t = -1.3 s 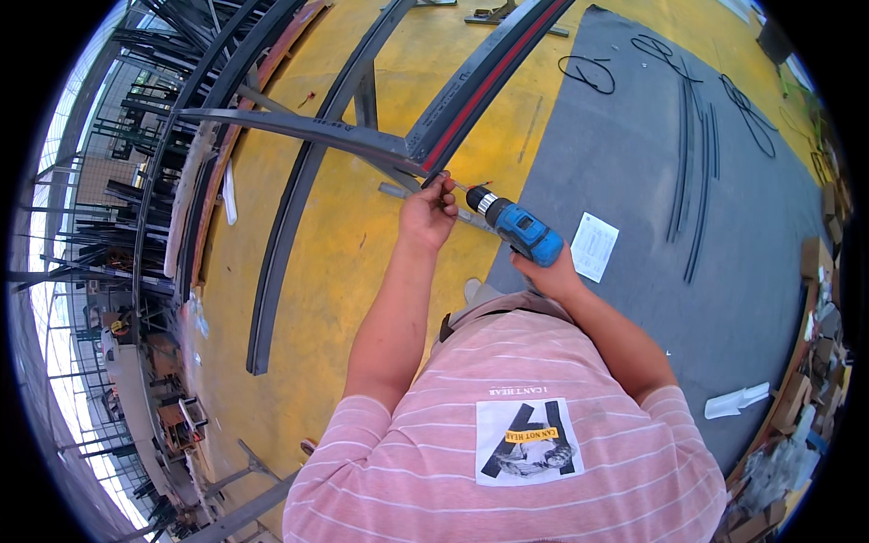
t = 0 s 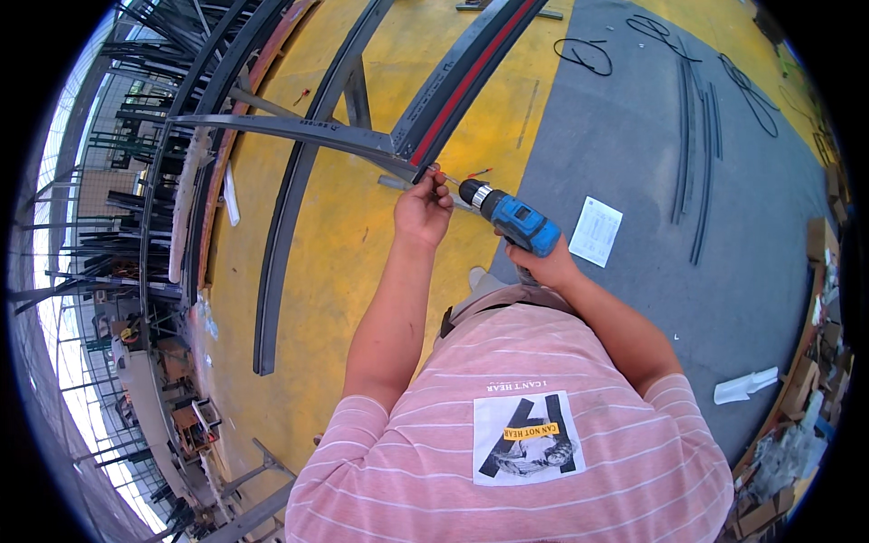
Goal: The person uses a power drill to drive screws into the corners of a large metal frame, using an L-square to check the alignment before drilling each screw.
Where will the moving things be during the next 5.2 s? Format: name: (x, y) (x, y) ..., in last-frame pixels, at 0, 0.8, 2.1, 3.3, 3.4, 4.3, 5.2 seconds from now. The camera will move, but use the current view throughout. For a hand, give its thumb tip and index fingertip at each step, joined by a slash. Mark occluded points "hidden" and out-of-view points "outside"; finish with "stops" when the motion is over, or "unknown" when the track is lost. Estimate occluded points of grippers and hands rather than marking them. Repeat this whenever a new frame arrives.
blue and black cordless drill: (516, 220) (523, 228) (506, 243) (500, 239) (499, 239) (500, 233) (493, 242)
left hand: (427, 172)/(435, 168) (413, 107)/(400, 125) (413, 101)/(389, 141) (410, 102)/(388, 140) stops
right hand: (510, 247)/(505, 231) (513, 259)/(514, 242) (505, 256)/(499, 223) (501, 247)/(495, 217) (501, 246)/(495, 218) (503, 244)/(498, 203) (506, 244)/(494, 213)

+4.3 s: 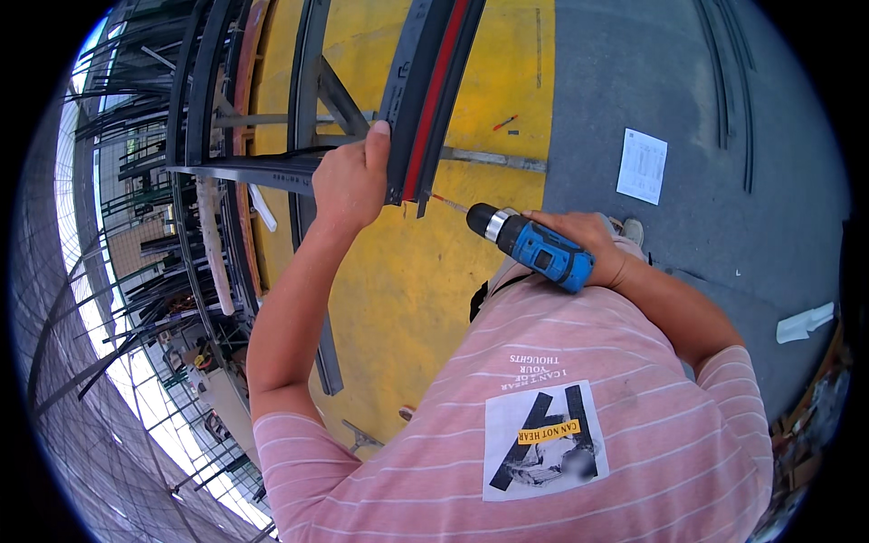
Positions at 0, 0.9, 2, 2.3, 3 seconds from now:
blue and black cordless drill: (535, 248) (529, 259) (523, 259) stops

